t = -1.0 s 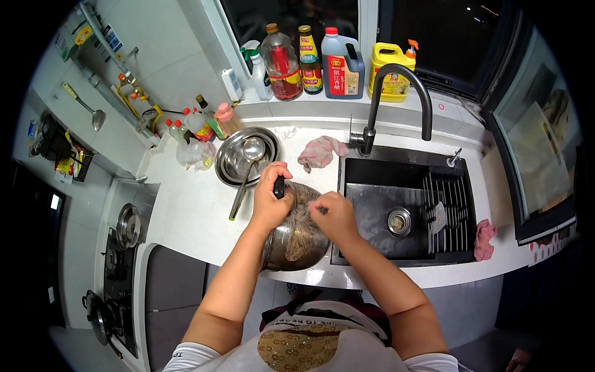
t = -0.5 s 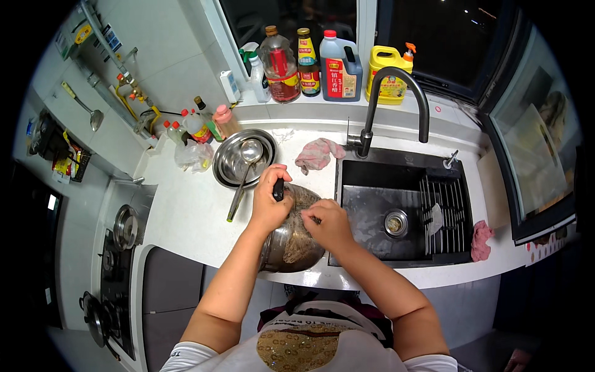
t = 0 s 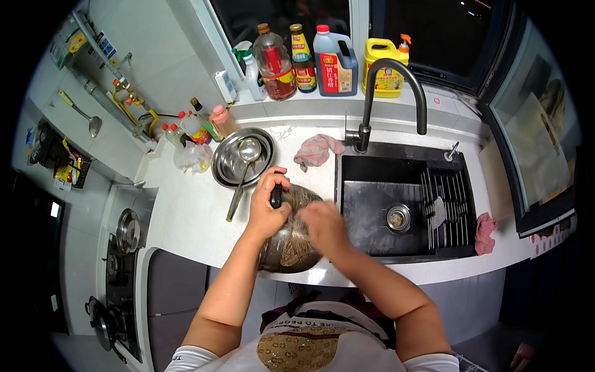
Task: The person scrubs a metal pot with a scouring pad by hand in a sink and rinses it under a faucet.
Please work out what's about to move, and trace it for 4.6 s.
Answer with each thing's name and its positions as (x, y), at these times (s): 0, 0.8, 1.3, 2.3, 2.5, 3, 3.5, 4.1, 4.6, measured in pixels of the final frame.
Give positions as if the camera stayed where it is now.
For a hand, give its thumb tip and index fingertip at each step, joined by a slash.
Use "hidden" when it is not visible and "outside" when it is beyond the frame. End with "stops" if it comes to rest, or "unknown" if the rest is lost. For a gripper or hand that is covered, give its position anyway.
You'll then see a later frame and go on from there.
steel wool scouring pad: (306, 223) (301, 241) (297, 242) (304, 216) (306, 212) (317, 231) (327, 225) (326, 233) (320, 227)
left hand: (285, 204)/(285, 186) (286, 228)/(287, 213) (281, 226)/(283, 209) (282, 223)/(284, 206) (281, 217)/(284, 200) (284, 206)/(285, 189) (283, 213)/(288, 196) (285, 221)/(292, 203) (288, 223)/(292, 207)
right hand: (308, 216)/(303, 213) (304, 234)/(298, 233) (300, 232)/(297, 232) (304, 226)/(299, 222) (306, 213)/(302, 205) (317, 238)/(315, 218) (320, 231)/(308, 223) (323, 237)/(311, 227) (321, 239)/(309, 227)

